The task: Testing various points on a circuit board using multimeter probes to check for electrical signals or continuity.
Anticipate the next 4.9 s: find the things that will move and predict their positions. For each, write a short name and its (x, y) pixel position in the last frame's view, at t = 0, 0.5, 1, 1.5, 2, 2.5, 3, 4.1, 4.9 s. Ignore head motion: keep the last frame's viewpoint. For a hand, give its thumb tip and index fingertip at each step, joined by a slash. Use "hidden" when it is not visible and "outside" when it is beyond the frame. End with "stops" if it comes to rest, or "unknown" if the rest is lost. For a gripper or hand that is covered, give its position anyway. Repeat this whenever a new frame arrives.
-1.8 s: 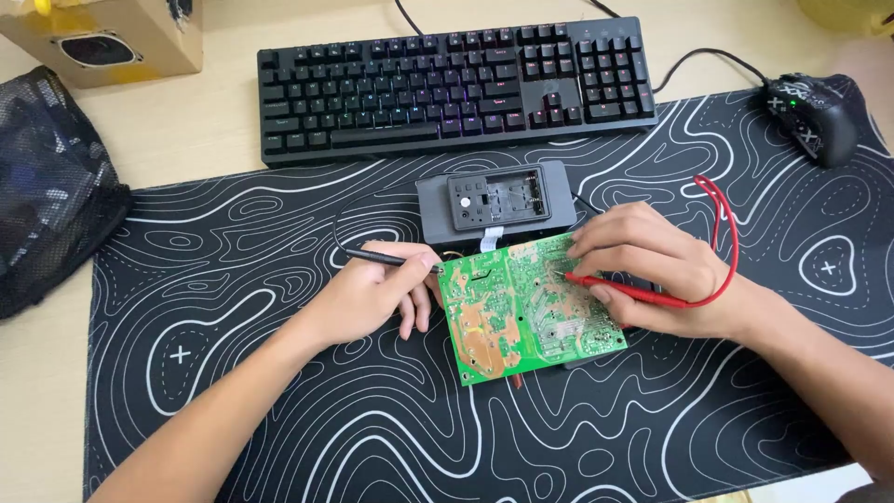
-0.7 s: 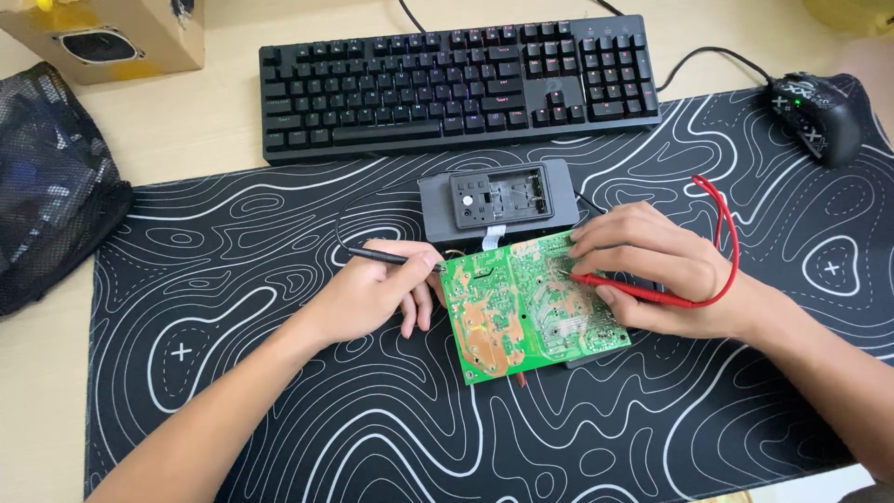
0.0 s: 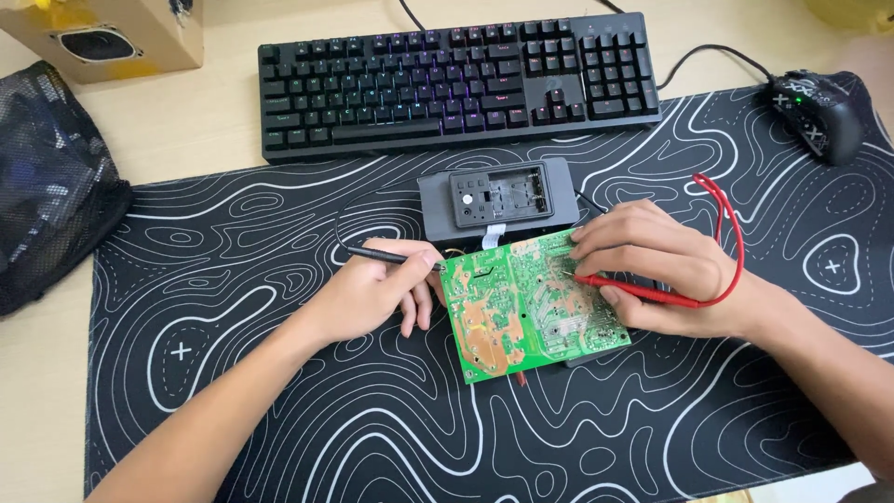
red multimeter probe: (637, 291) (644, 287) (641, 288) (647, 273) (642, 289) (644, 275) (634, 289) (629, 283) (631, 282)
left hand: (433, 259)/(445, 277) (433, 258)/(447, 276) (431, 259)/(447, 275) (435, 260)/(447, 280) (426, 253)/(440, 283) (439, 258)/(446, 288) (442, 260)/(434, 294) stops
right hand: (601, 292)/(577, 272) (604, 288)/(585, 270) (605, 293)/(585, 279) (616, 269)/(593, 266) (608, 279)/(591, 281) (618, 262)/(597, 264) (603, 277)/(584, 270) stops

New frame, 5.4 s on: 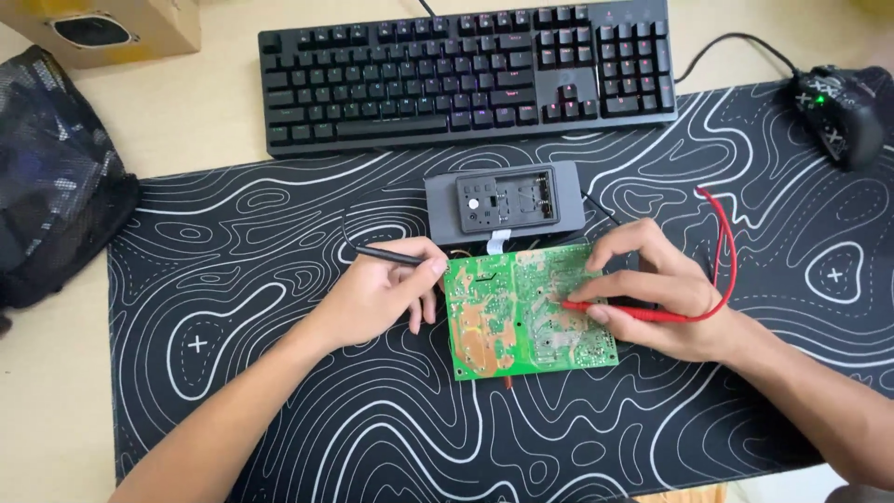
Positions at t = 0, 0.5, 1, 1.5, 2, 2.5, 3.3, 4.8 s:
red multimeter probe: (623, 312) (613, 327) (594, 336) (594, 322) (586, 303) (571, 322) (579, 296) (580, 314)
left hand: (443, 266)/(442, 289) (445, 266)/(440, 291) (444, 263)/(437, 290) (445, 262)/(435, 295) (439, 263)/(413, 296) (439, 259)/(398, 306) (440, 260)/(403, 295) (441, 263)/(434, 301)
right hand: (594, 311)/(574, 297) (581, 327)/(562, 309) (560, 337)/(542, 321) (558, 325)/(539, 316) (558, 311)/(543, 300) (553, 342)/(542, 323) (569, 302)/(552, 293) (568, 319)/(550, 314)

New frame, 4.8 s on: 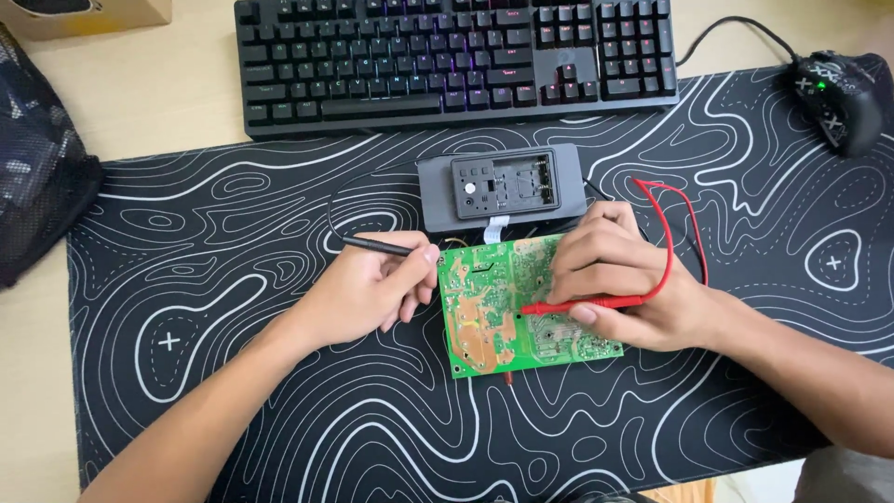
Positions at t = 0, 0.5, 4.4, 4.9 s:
red multimeter probe: (584, 305) (596, 308) (608, 301) (604, 312)
black multimeter probe: (387, 247) (388, 248) (412, 230) (412, 230)
right hand: (571, 311)/(551, 305) (583, 311)/(566, 313) (596, 305)/(578, 300) (593, 315)/(578, 309)

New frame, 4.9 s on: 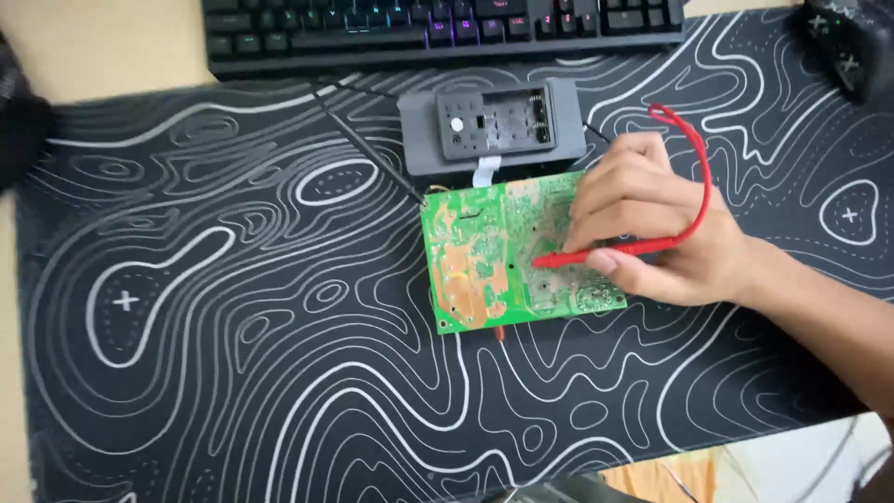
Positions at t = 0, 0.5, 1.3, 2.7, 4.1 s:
red multimeter probe: (601, 254) (599, 231) (593, 227) (586, 231) (582, 247)
black multimeter probe: (384, 168) (384, 168) (378, 178) (368, 190) (364, 199)
left hand: outside outside (400, 167)/(418, 226) (428, 195)/(429, 239) (422, 195)/(427, 232)
right hand: (589, 257)/(572, 254) (587, 230)/(570, 232) (587, 230)/(562, 220) (580, 232)/(551, 230) (572, 252)/(539, 245)

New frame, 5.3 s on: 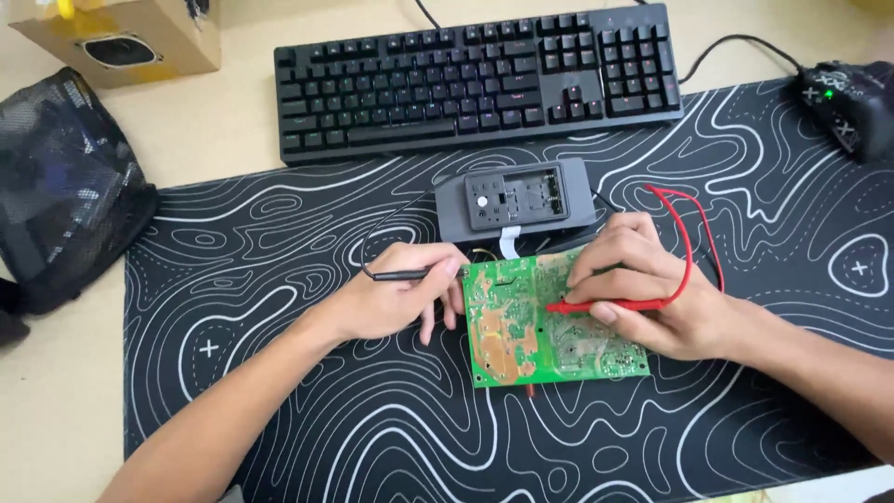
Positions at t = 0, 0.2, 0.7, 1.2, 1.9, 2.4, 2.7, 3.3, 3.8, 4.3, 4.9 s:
red multimeter probe: (606, 306) (598, 312) (595, 324) (611, 327) (615, 328) (605, 350) (607, 337) (610, 346) (624, 330) (615, 349) (610, 355)
right hand: (595, 310)/(570, 303) (587, 321)/(562, 307) (585, 331)/(561, 320) (600, 336)/(575, 320) (616, 339)/(581, 315) (601, 365)/(570, 336) (608, 353)/(571, 324) (609, 360)/(573, 333) (624, 343)/(590, 311) (608, 356)/(579, 328) (616, 366)/(583, 337)

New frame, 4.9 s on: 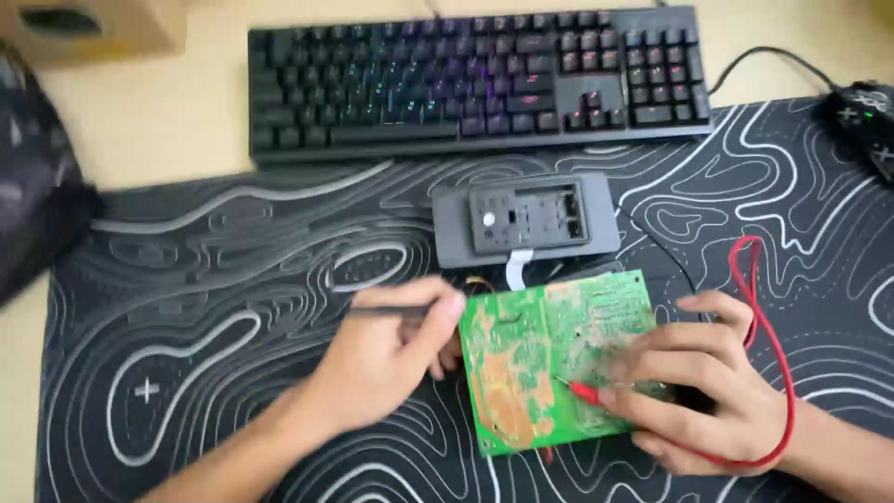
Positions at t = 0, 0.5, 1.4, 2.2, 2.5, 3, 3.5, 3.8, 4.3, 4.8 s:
red multimeter probe: (643, 422) (646, 419) (640, 383) (663, 334) (679, 337) (695, 330) (677, 301) stops
black multimeter probe: (398, 310) (393, 318) (387, 311) (389, 310) (366, 338) (377, 344) stops
left hand: (460, 305)/(461, 339) (455, 309)/(465, 338) (449, 325)/(456, 346) (444, 317)/(429, 366) (442, 327)/(426, 367) (448, 316)/(445, 349) (449, 314)/(443, 349) (450, 315)/(450, 346) stops
right hand: (650, 438)/(607, 397) (641, 429)/(596, 385) (631, 384)/(595, 358) (633, 342)/(618, 323) (648, 339)/(633, 318) (658, 323)/(647, 310) (640, 306)/(630, 285) (645, 305)/(631, 285) (650, 306)/(630, 289) (657, 305)/(638, 291)

